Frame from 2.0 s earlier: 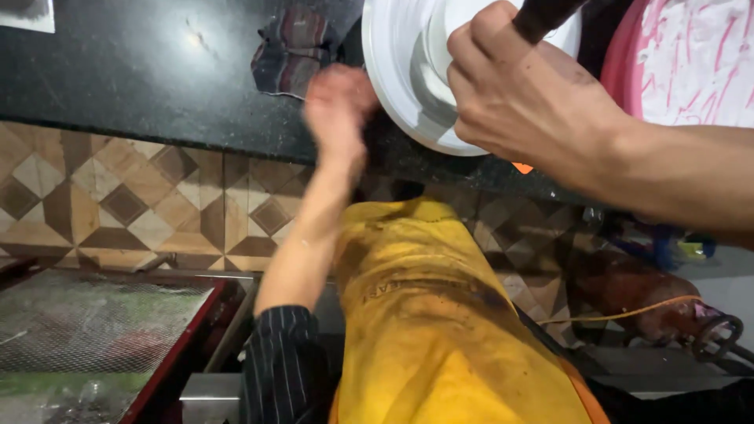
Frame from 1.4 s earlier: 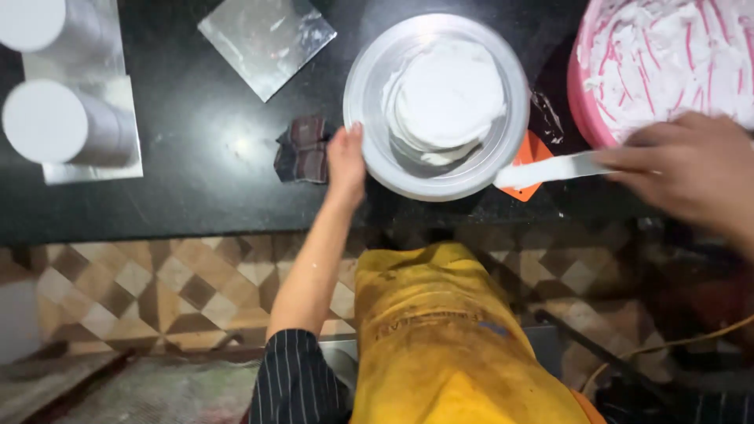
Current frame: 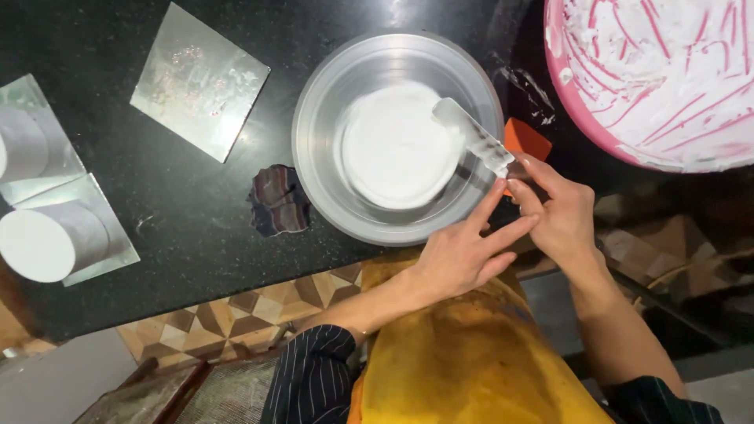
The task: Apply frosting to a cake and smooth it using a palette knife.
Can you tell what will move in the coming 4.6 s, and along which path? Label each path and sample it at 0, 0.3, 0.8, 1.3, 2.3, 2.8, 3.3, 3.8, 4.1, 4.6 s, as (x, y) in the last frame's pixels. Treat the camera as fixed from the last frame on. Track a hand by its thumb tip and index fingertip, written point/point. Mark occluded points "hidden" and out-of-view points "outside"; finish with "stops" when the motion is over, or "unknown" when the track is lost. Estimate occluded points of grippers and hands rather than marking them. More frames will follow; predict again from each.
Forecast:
palette knife with dark handle: (514, 170) (504, 175) (708, 187) (568, 228) (459, 225) (448, 226) (692, 165) (586, 256) (542, 230) (518, 218)
round silver cake turntable: (399, 140) (399, 140) (383, 135) (408, 135) stops
white frosted round cake: (399, 145) (399, 145) (385, 137) (408, 142) stops
left hand: (509, 258)/(534, 220) (505, 260)/(525, 221) (299, 89)/(289, 72) (464, 294)/(482, 280) (443, 290)/(464, 246) (428, 291)/(449, 248) (305, 172)/(311, 167) (467, 267)/(474, 268) (505, 271)/(539, 234) (472, 243)/(505, 201)
right hand: (514, 180)/(519, 151) (504, 182)/(506, 154) (674, 224)/(702, 198) (564, 269)/(575, 235) (474, 265)/(464, 218) (455, 262)/(448, 215) (640, 211)/(673, 180) (584, 266)/(584, 242) (542, 239)/(533, 189) (521, 225)/(514, 179)

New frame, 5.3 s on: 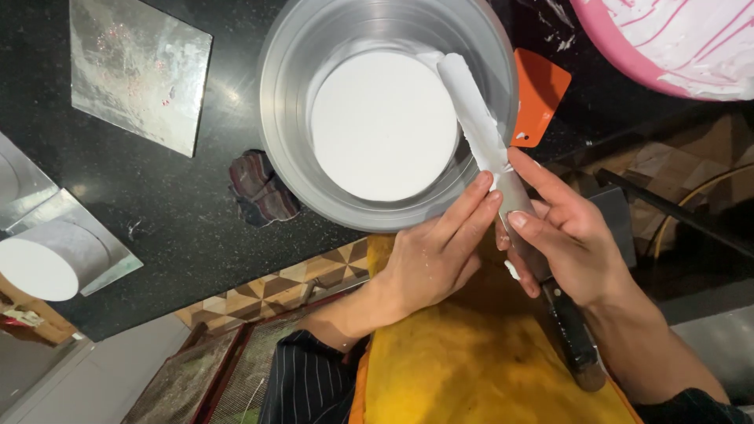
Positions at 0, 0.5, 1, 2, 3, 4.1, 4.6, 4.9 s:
palette knife with dark handle: (517, 207) (712, 141) outside (330, 274) (323, 221) (356, 232) (343, 229) (339, 225)
white frosted round cake: (384, 125) (384, 125) (384, 125) (376, 114) (359, 133) (372, 131) (374, 130) (366, 137)
left hand: (465, 248)/(495, 195) (495, 267)/(527, 230) (473, 244)/(465, 208) (370, 192)/(384, 190) (356, 192)/(370, 196) (371, 192)/(370, 179) (385, 192)/(393, 186) (373, 196)/(383, 191)
right hand: (517, 217)/(511, 158) (688, 166)/(686, 156) outside (344, 290)/(320, 270) (359, 257)/(351, 246) (387, 265)/(388, 258) (381, 257)/(369, 244) (383, 261)/(377, 249)

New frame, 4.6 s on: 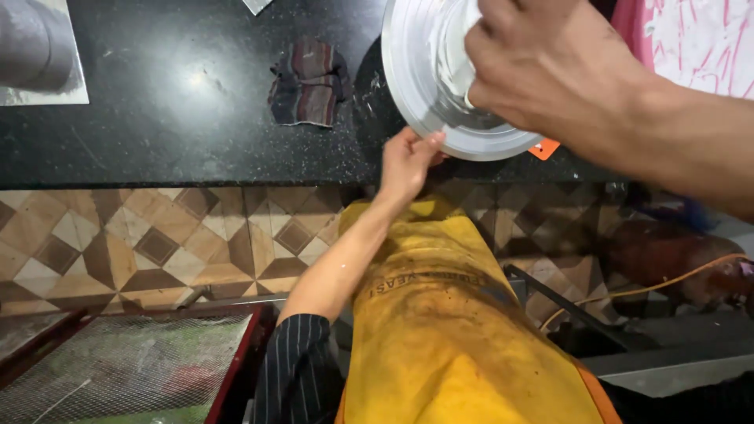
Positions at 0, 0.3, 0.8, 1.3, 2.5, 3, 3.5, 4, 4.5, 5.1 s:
palette knife with dark handle: (518, 41) (522, 33) (534, 37) (540, 27) (532, 43) (543, 45) (557, 37) (562, 39) (720, 158) (605, 218)
round silver cake turntable: (481, 61) (481, 59) (483, 58) (482, 51) (475, 59) (485, 59) (481, 54) (480, 57) (481, 54) (501, 47)
left hand: (438, 128)/(440, 130) (430, 123)/(435, 127) (380, 91)/(385, 93) (417, 115)/(416, 110) (415, 112)/(415, 114) (379, 95)/(382, 96) (423, 123)/(423, 121) (389, 91)/(393, 96) outside (545, 252)/(563, 236)
right hand: (534, 85)/(529, 69) (535, 89)/(540, 72) (540, 88)/(545, 78) (531, 92)/(545, 76) (527, 96)/(536, 68) (538, 94)/(547, 70) (544, 94)/(559, 70) (537, 102)/(554, 82) (723, 175)/(727, 157) (602, 229)/(608, 209)

